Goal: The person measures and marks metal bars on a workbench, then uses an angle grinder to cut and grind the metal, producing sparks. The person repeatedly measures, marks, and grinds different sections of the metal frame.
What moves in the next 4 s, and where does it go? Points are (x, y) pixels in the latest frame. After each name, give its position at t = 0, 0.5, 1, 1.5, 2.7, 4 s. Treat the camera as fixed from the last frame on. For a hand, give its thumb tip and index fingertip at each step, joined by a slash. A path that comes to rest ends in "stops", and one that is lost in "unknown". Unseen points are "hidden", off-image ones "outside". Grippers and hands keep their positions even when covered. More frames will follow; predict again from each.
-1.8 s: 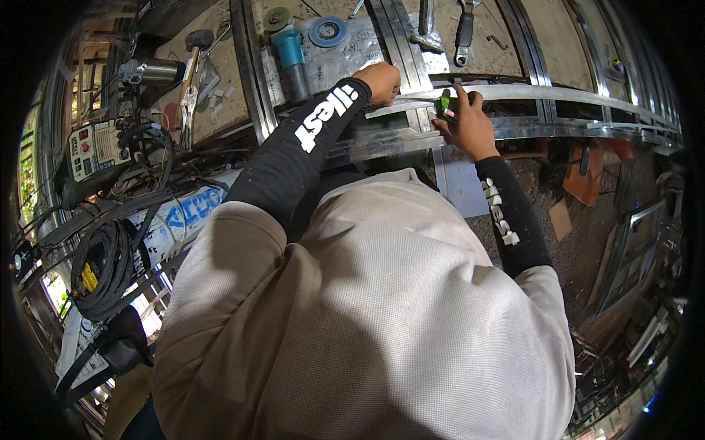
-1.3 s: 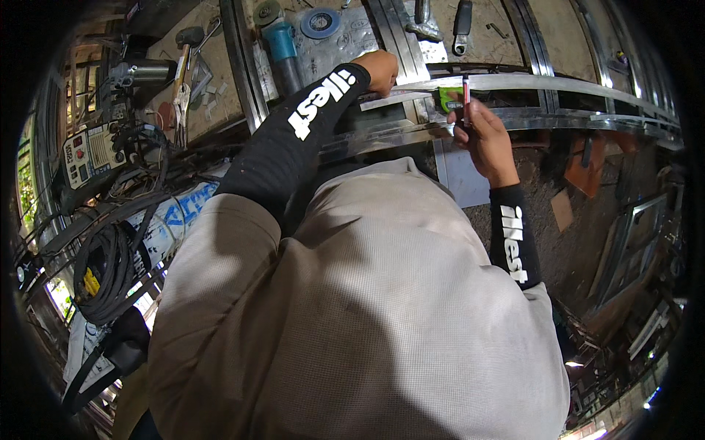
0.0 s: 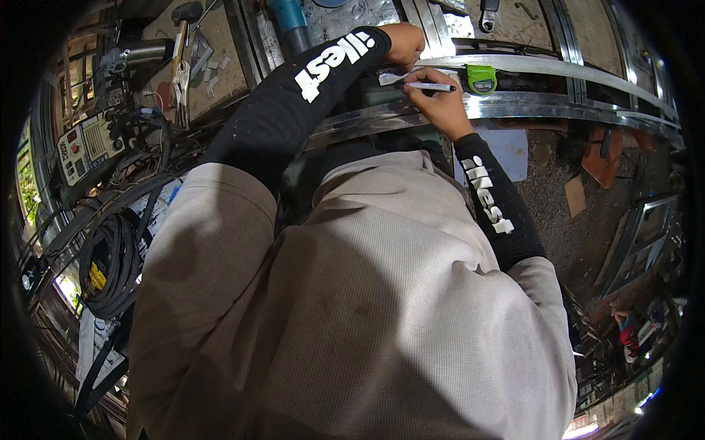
green tape measure: (480, 78) (481, 79) (481, 79) (481, 80) (474, 81) outside
white marker pen: (431, 86) (420, 81) (420, 82) (419, 82) hidden outside
left hand: (403, 66)/(407, 60) (408, 63)/(407, 58) (405, 61)/(406, 58) (408, 65)/(408, 60) (408, 66)/(407, 64) (219, 79)/(216, 70)
right hand: (407, 88)/(409, 82) (401, 84)/(403, 77) (401, 85)/(403, 77) (402, 84)/(404, 79) (463, 88)/(488, 61) outside

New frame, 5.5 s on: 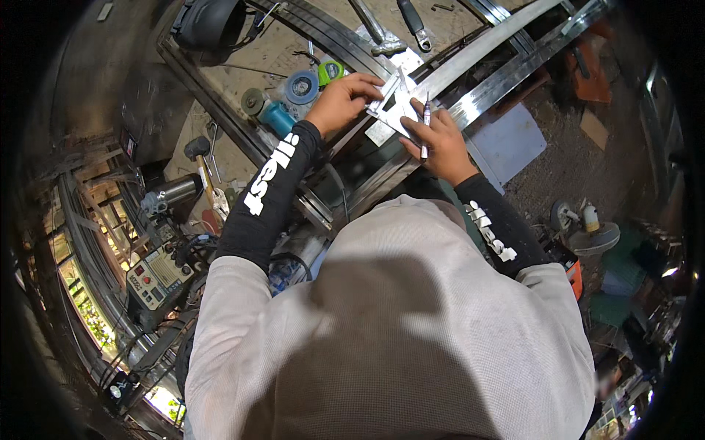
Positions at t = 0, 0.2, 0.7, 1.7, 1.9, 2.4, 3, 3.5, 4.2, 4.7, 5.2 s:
white marker pen: (425, 130) (417, 136) (477, 166) (450, 151) (435, 155) (396, 153) (402, 153) (454, 171) (496, 80) (426, 82) (386, 141)
metal triangle square: (398, 104) (400, 103) (402, 111) (398, 117) (398, 116) (399, 112) (399, 110) (401, 117) (344, 86) (296, 232) (239, 159)
left hand: (372, 100)/(382, 91) (386, 103)/(386, 104) (393, 102)/(394, 102) (386, 107)/(391, 103) (387, 107)/(391, 103) (390, 107)/(394, 103) (390, 107)/(393, 102) (390, 107)/(394, 102) (325, 94)/(333, 89) (297, 243)/(299, 240) (244, 160)/(250, 160)
right hand: (409, 138)/(408, 118) (400, 142)/(401, 124) (471, 149)/(460, 129) (444, 141)/(450, 139) (427, 147)/(435, 144) (396, 156)/(402, 146) (399, 154)/(405, 147) (447, 169)/(448, 160) (487, 94)/(477, 81) (404, 107)/(394, 107) (354, 187)/(348, 185)

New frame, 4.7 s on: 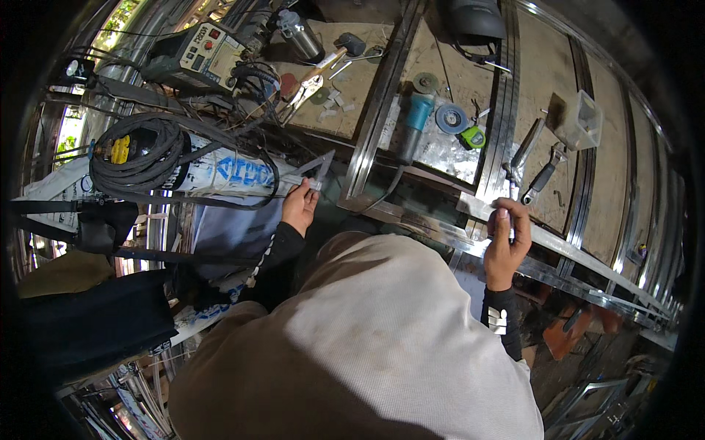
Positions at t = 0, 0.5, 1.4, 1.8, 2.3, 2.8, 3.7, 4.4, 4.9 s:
white marker pen: (511, 214) (472, 215) (376, 172) (359, 173) (361, 188) (385, 133) (352, 88) stops
metal triangle square: (315, 172) (355, 89) stops
small black marker cap: hidden hidden (318, 141) (298, 130) (292, 152) hidden hidden hidden hidden
locking pliers: (302, 98) (302, 98) (302, 98) (302, 98) (302, 98) (306, 92) (373, 141) (419, 188) (424, 184)
left hand: (305, 177)/(307, 178) (354, 94)/(356, 99) (313, 146)/(320, 141) (294, 136)/(299, 128) (292, 157)/(294, 150) (312, 122)/(306, 103) (361, 167)/(387, 158) (388, 190)/(407, 196) (397, 186)/(411, 191)
right hand: (502, 211)/(497, 204) (433, 206)/(431, 201) (314, 149)/(322, 132) (293, 148)/(299, 137) (303, 161)/(311, 166) (353, 123)/(359, 121) (348, 179)/(368, 165) (356, 182)/(410, 187) (365, 174)/(409, 180)

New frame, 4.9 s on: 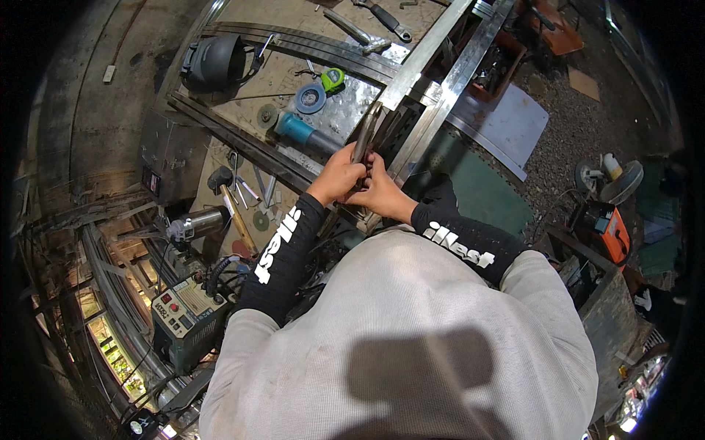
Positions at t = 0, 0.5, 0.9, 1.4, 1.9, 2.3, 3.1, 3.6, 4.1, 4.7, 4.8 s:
locking pliers: (365, 140) (367, 137) (368, 137) (369, 135) (368, 134) (372, 132) (350, 116) (306, 92) (361, 114) (370, 119) (372, 120)
teal angle grinder: (300, 132) (300, 132) (300, 132) (300, 132) (300, 132) (300, 132) (296, 130) (381, 152) (627, 148) (510, 60) (488, 55)
long flat metal bar: (443, 29) (443, 29) (443, 29) (443, 29) (444, 24) (444, 25) outside outside outside stops
left hand: (361, 168)/(371, 155) (363, 171)/(374, 155) (363, 171)/(375, 157) (363, 166)/(373, 153) (363, 166)/(370, 156) (376, 154)/(367, 148) (368, 133)/(355, 135) (323, 105)/(320, 115) (370, 123)/(369, 126) (381, 136)/(376, 131) (381, 136)/(377, 134)
right hand: (343, 198)/(362, 155) (343, 198)/(361, 158) (344, 198)/(362, 158) (343, 197)/(360, 157) (342, 194)/(359, 156) (347, 191)/(363, 158) (336, 171)/(333, 163) (422, 204)/(420, 182) (635, 194)/(603, 129) (545, 46)/(507, 54) (510, 34)/(483, 55)

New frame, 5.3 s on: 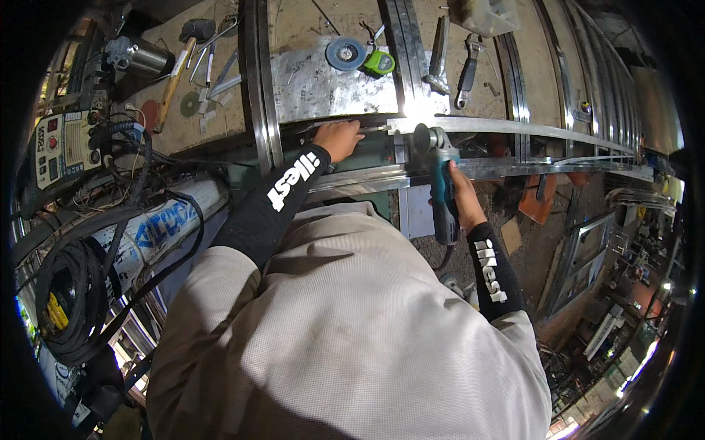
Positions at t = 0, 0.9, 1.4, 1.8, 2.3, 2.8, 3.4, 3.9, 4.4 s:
teal angle grinder: (443, 178) (433, 178) (432, 178) (431, 177) (432, 176) (432, 172) (433, 170) (433, 166) (432, 164)
right hand: (455, 161)/(437, 173) (438, 159)/(432, 170) (436, 156)/(428, 170) (435, 157)/(428, 172) (436, 155)/(429, 168) (436, 151)/(428, 166) (436, 148)/(428, 163) (435, 144)/(430, 158) (434, 142)/(427, 155)

